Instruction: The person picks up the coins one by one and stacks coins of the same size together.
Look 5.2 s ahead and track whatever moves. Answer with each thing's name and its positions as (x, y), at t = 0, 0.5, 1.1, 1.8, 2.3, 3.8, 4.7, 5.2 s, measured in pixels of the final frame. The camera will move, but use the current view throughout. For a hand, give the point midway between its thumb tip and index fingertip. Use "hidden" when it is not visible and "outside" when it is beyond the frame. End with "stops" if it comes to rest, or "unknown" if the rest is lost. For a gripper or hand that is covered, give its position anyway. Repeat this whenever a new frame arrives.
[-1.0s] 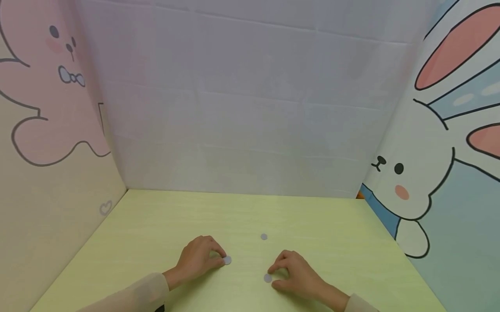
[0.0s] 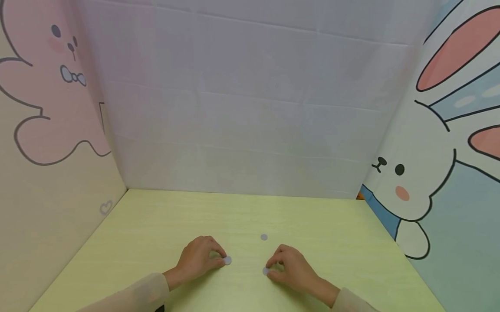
small silver coin: (266, 271) (262, 265) (256, 259) stops
left hand: (225, 262) (225, 262) (225, 262) (225, 262) (225, 262) (247, 261) (252, 260) (252, 261)
right hand: (264, 272) (260, 265) (255, 261) (252, 260) (252, 261) (254, 261) (255, 260) (265, 242)

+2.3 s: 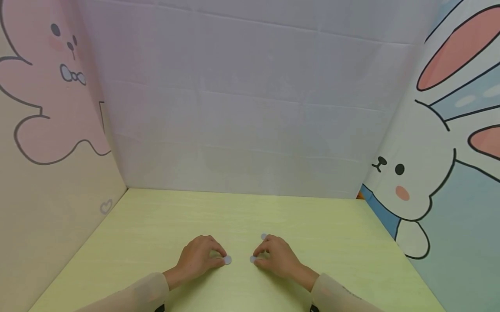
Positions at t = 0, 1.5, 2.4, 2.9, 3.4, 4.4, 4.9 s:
left hand: (225, 261) (247, 261) (252, 260) stops
right hand: (252, 260) (253, 260) (255, 259) (265, 242) stops

